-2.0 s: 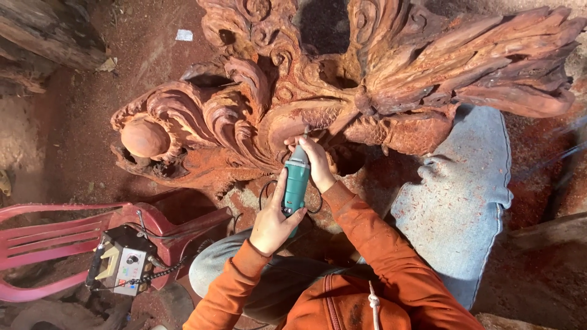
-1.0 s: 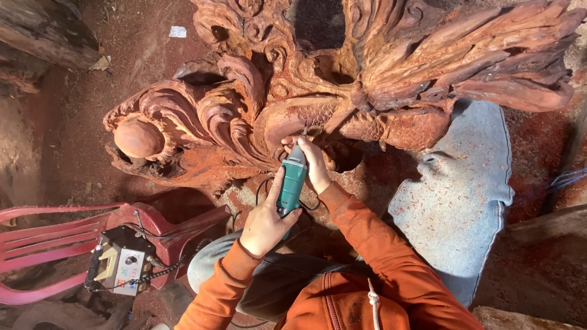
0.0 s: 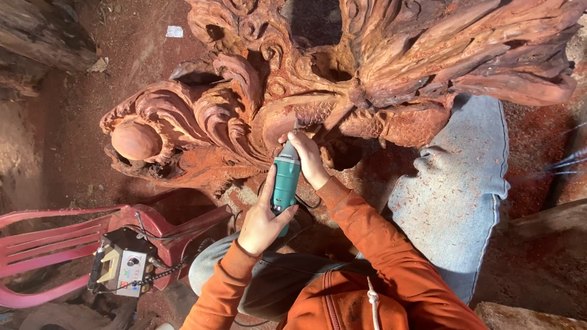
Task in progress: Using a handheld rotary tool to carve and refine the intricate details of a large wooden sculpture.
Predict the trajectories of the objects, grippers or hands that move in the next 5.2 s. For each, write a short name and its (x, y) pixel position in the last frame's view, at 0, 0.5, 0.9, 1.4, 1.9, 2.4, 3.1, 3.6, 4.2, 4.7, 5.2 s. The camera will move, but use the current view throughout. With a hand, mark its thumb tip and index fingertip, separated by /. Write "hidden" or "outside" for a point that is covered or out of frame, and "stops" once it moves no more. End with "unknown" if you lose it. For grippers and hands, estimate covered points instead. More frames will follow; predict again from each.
left hand: (296, 208)/(272, 165) (290, 213)/(271, 168) (292, 203)/(271, 156) (295, 201)/(272, 155) (297, 206)/(272, 162) (298, 208)/(273, 165) (293, 213)/(274, 169) (286, 217)/(270, 170) (282, 212)/(270, 168) (286, 211)/(272, 169) (290, 211)/(272, 170)

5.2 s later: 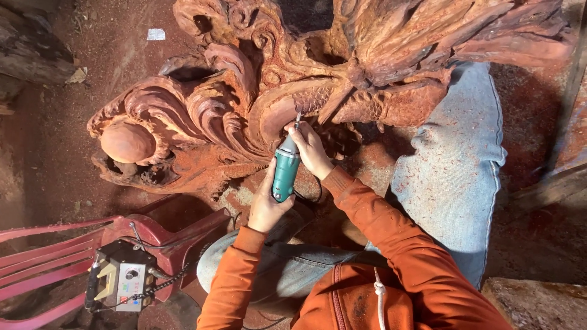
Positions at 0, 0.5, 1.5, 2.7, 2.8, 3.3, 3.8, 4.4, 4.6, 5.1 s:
teal rotary carving tool: (285, 170) (288, 170) (293, 170) (295, 170) (295, 171) (297, 171) (298, 170) (281, 160) (281, 154) (278, 151)
left hand: (297, 197)/(275, 157) (299, 199)/(276, 159) (311, 197)/(279, 162) (313, 196)/(279, 164) (314, 196)/(280, 163) (316, 196)/(282, 163) (312, 197)/(283, 160) (277, 197)/(271, 147) (271, 189)/(269, 143) (268, 186)/(266, 141)
right hand: (290, 130)/(284, 130) (291, 129)/(283, 130) (288, 125)/(280, 130) (288, 128)/(280, 130) (288, 128)/(279, 129) (288, 128)/(280, 132) (293, 127)/(286, 131) (297, 123)/(295, 122) (297, 119)/(301, 118) (292, 115)/(295, 117)

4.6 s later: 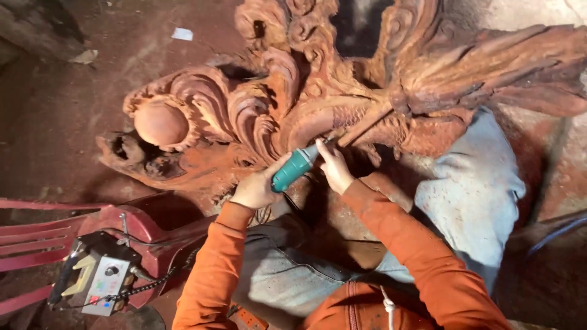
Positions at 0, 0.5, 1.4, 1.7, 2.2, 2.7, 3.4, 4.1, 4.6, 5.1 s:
teal rotary carving tool: (294, 168) (293, 164) (293, 167) (292, 170) (306, 182) (308, 183) (294, 181) (277, 136) (278, 132) (274, 144)
left hand: (282, 198)/(288, 155) (280, 195)/(285, 153) (282, 198)/(285, 156) (286, 200)/(284, 158) (309, 212)/(294, 171) (316, 213)/(295, 174) (300, 210)/(287, 165) (269, 159)/(276, 115) (270, 154)/(281, 110) (269, 170)/(275, 123)
right hand: (315, 139)/(315, 140) (312, 134)/(311, 138) (311, 134)/(314, 136) (310, 137)/(312, 137) (318, 146)/(313, 141) (316, 145)/(310, 141) (308, 143)/(299, 150) (306, 112)/(290, 124) (307, 112)/(288, 122) (299, 122)/(284, 131)

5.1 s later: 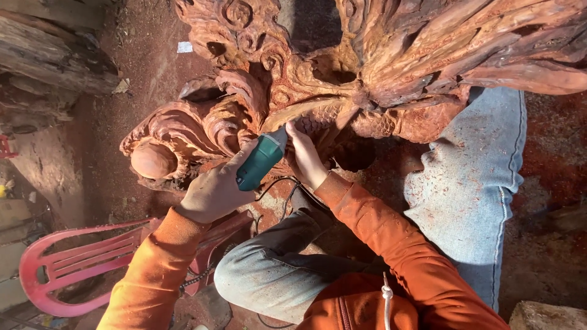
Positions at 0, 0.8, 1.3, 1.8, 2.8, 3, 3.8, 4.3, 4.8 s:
teal rotary carving tool: (262, 159) (263, 153) (257, 149) (262, 153) (269, 159) (270, 160) (267, 168) (268, 166) (271, 170)
left hand: (251, 195)/(254, 141) (250, 190)/(258, 134) (241, 184)/(255, 127) (250, 189)/(257, 133) (260, 195)/(264, 137) (261, 196)/(265, 139) (255, 206)/(257, 151) (256, 204)/(259, 148) (262, 209)/(262, 155)

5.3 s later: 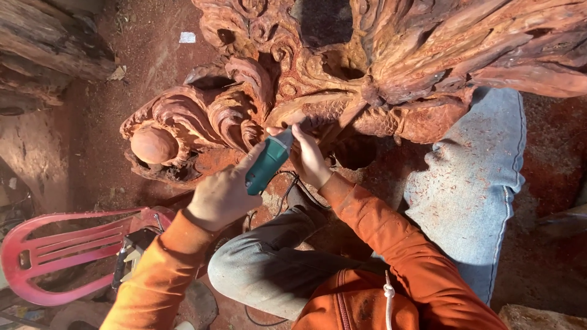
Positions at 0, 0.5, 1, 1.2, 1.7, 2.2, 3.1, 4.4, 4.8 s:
teal rotary carving tool: (269, 162) (264, 147) (264, 146) (265, 149) (271, 157) (277, 159) (276, 164) (280, 173) (298, 177)
left hand: (253, 198)/(258, 144) (247, 183)/(261, 127) (246, 180)/(259, 126) (247, 183)/(258, 130) (257, 195)/(262, 140) (263, 196)/(267, 141) (265, 200)/(267, 144) (273, 206)/(268, 155) (304, 204)/(284, 163)
right hand: (293, 122)/(276, 123) (293, 114)/(284, 130) (293, 108)/(295, 132) (293, 110)/(293, 133) (291, 116)/(285, 135) (296, 119)/(289, 137) (299, 125)/(281, 126) (298, 131)/(284, 135) (302, 133)/(291, 137)

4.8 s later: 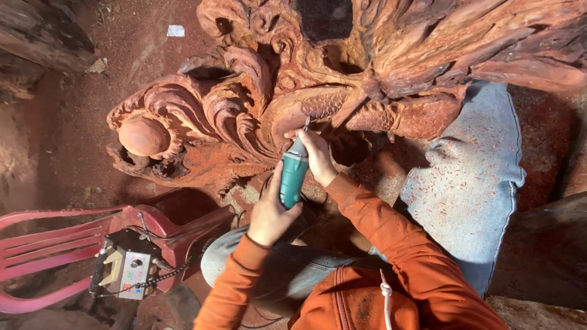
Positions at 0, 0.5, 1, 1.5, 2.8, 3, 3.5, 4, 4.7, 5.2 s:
teal rotary carving tool: (293, 175) (301, 174) (301, 174) (305, 174) (280, 165) (279, 163) (281, 161) (281, 163) (288, 171) (293, 171)
left hand: (298, 203)/(279, 161) (311, 206)/(287, 163) (312, 204)/(287, 163) (316, 203)/(288, 163) (277, 201)/(265, 149) (275, 199)/(266, 146) (276, 195)/(269, 142) (279, 197)/(268, 145) (291, 205)/(273, 156) (296, 204)/(278, 156)
right hand: (298, 131)/(286, 135) (304, 129)/(290, 134) (302, 129)/(289, 134) (304, 128)/(296, 136) (295, 120)/(278, 126) (296, 119)/(276, 123) (298, 119)/(277, 125) (296, 119)/(278, 124) (297, 124)/(287, 133) (298, 122)/(291, 131)

